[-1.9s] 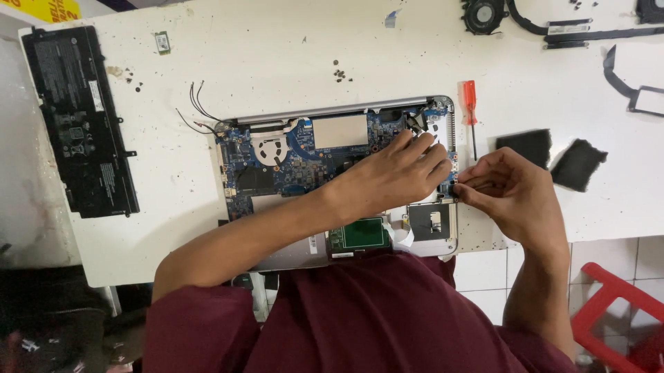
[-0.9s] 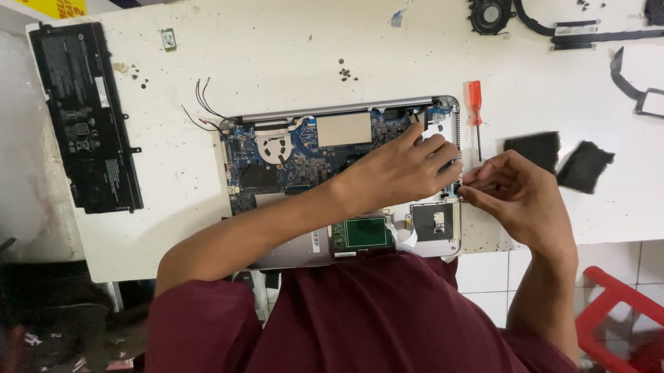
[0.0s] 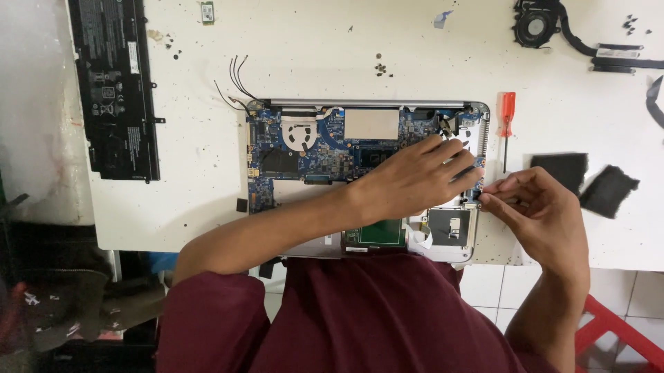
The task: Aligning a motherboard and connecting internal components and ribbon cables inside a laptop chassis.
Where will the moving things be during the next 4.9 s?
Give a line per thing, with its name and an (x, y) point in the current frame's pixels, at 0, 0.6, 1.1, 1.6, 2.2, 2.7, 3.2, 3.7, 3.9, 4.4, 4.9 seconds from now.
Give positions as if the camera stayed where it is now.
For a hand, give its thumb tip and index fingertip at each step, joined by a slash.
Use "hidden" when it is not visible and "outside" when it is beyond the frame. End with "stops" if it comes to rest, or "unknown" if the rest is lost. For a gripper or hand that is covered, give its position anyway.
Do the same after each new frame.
left hand: (446, 169)/(471, 170) (442, 169)/(454, 170) (404, 140)/(430, 129) (340, 104)/(353, 85) (405, 112)/(401, 112) (332, 125)/(329, 101) (321, 103)/(314, 94) (357, 171)/(361, 144) (337, 158)/(334, 143) (318, 180)/(316, 187) (349, 195)/(355, 194)
right hand: (485, 202)/(501, 193) (482, 200)/(495, 190) (493, 168)/(506, 163) (475, 99)/(479, 92) (463, 95)/(465, 87) (439, 108)/(441, 106) (436, 166)/(422, 125) (407, 189)/(406, 186) (379, 207)/(376, 203) (460, 233)/(440, 203) (488, 203)/(489, 186)

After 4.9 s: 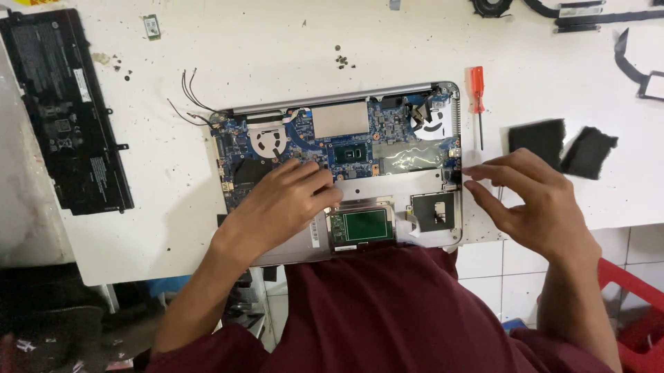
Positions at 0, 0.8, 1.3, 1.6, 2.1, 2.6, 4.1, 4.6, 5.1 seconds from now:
left hand: (327, 199)/(333, 197) (307, 196)/(321, 179) (311, 193)/(329, 172) (360, 193)/(407, 176) (427, 199)/(461, 185) (438, 207)/(462, 184) (330, 212)/(341, 189) (327, 165)/(345, 141) (274, 169)/(288, 174)
right hand: (467, 189)/(465, 172) (445, 178)/(438, 169) (491, 157)/(457, 159) (477, 210)/(451, 199) (499, 222)/(463, 191) (510, 186)/(479, 161) (463, 175)/(430, 150) (443, 132)/(421, 123) (427, 190)/(421, 171)

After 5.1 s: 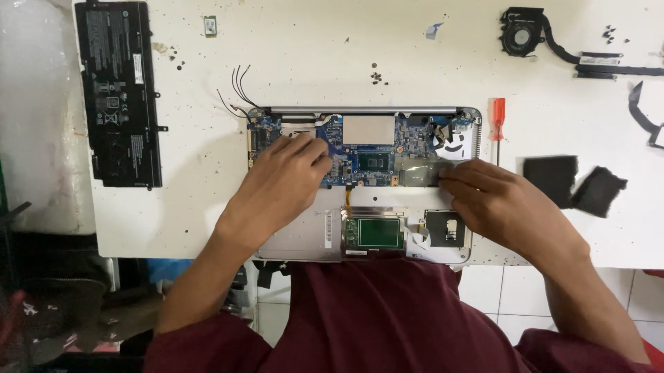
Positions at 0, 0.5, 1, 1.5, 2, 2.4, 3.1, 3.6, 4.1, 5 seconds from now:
black foam sponge: (599, 192) (599, 192) (599, 192) (599, 192) (602, 194) (429, 191) (354, 247) (371, 177) (513, 77) (501, 103)
left hand: (306, 162)/(318, 169) (284, 206)/(309, 184) (281, 208)/(291, 206) (302, 156)/(330, 139) (325, 126)/(347, 132) (346, 141)/(364, 145) (320, 130)/(340, 139) (313, 138)/(336, 148) (284, 135)/(297, 153) (195, 87)/(209, 101)
right hand: (447, 199)/(442, 181) (468, 212)/(452, 191) (479, 225)/(452, 203) (561, 185)/(568, 141) (588, 185)/(615, 162) (431, 203)/(422, 183) (354, 256)/(343, 250) (382, 185)/(377, 174) (524, 79)/(579, 54) (514, 109)/(517, 102)

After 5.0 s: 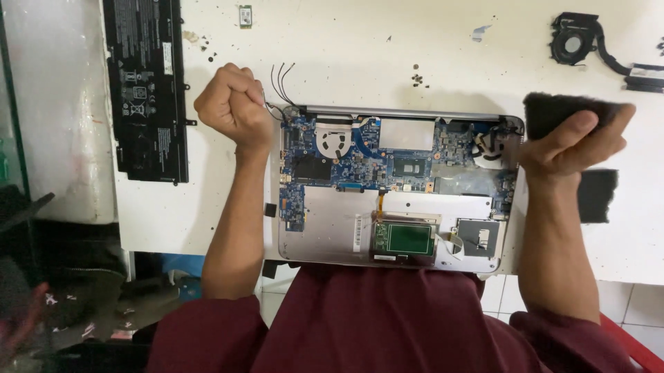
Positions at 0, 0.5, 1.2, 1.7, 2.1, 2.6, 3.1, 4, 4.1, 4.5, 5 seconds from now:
black foam sponge: (565, 117) (569, 108) (488, 162) (302, 286) (307, 271) (302, 279) (305, 261) (293, 286) (290, 333) (280, 291) (279, 332)
left hand: (245, 86)/(260, 101) (249, 91)/(268, 98) (315, 135)/(324, 156) (357, 175)/(371, 192) (364, 173)/(371, 190) (371, 180)/(370, 194) (376, 177)/(374, 188) (328, 149)/(349, 157) (315, 146)/(340, 152) (312, 146)/(340, 150) (321, 147)/(342, 157)
right hand: (573, 122)/(585, 118) (584, 125)/(625, 121) (496, 154)/(510, 150) (310, 280)/(319, 284) (309, 277)/(319, 279) (309, 285)/(314, 283) (303, 279)/(299, 274) (299, 294)/(294, 288) (294, 307)/(288, 299) (287, 298)/(286, 290) (282, 315)/(274, 316)

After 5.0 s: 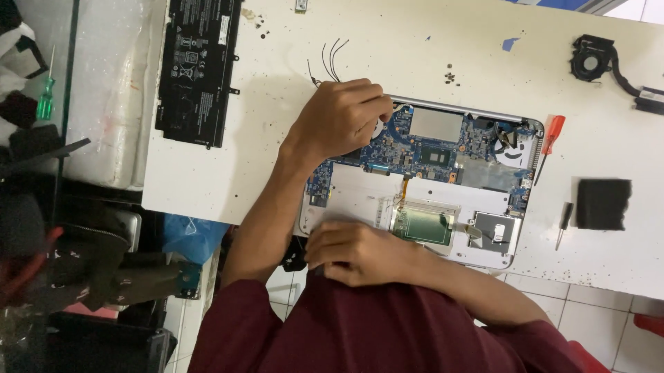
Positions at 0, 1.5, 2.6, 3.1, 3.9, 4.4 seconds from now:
black foam sponge: (317, 263) (351, 252) (411, 183) (376, 189) (378, 178) (378, 109)
left hand: (372, 100)/(388, 114) (406, 122)/(406, 135) (400, 121)/(403, 138) (379, 106)/(398, 118) (347, 60)/(364, 73) (353, 54)/(351, 54)
right hand: (315, 257)/(306, 259) (365, 263)/(351, 257) (401, 206)/(391, 203) (369, 212)/(357, 210) (387, 183)/(372, 188) (381, 112)/(360, 109)

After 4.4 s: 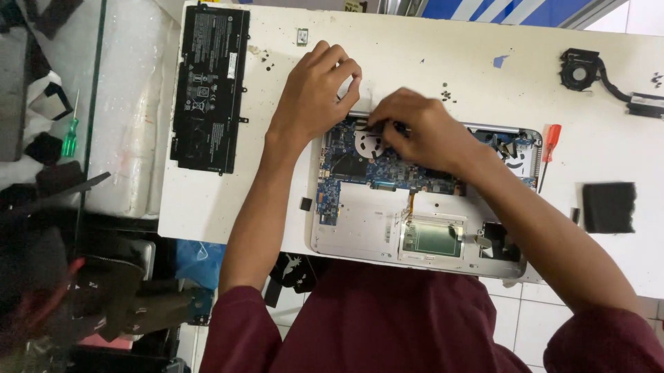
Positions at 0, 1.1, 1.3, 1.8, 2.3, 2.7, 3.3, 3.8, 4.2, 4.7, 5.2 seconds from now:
black foam sponge: (382, 128) (416, 88) (397, 126) (389, 125) (373, 125) (370, 119) (378, 111) (378, 93) (376, 108) (376, 115) (385, 60)
white ribbon cable: hidden (367, 117) (363, 110) (353, 110) (351, 114) (349, 115) (349, 116) (351, 114) (350, 114) (349, 114) (358, 125)
left hand: (354, 80)/(352, 80) (367, 126)/(361, 124) (357, 120)/(353, 114) (346, 117)/(344, 115) (343, 119)/(341, 119) (342, 121)/(340, 121) (345, 118)/(337, 121) (352, 120)/(329, 119) (352, 121)/(328, 119) (341, 122)/(337, 121) (337, 115)/(339, 115)
right hand: (385, 132)/(365, 130) (414, 91)/(396, 90) (401, 115)/(384, 117) (390, 121)/(381, 122) (380, 113)/(378, 125) (390, 113)/(388, 127) (389, 119)/(388, 121) (372, 113)/(363, 100) (373, 113)/(364, 105) (369, 113)/(363, 107) (379, 64)/(378, 52)

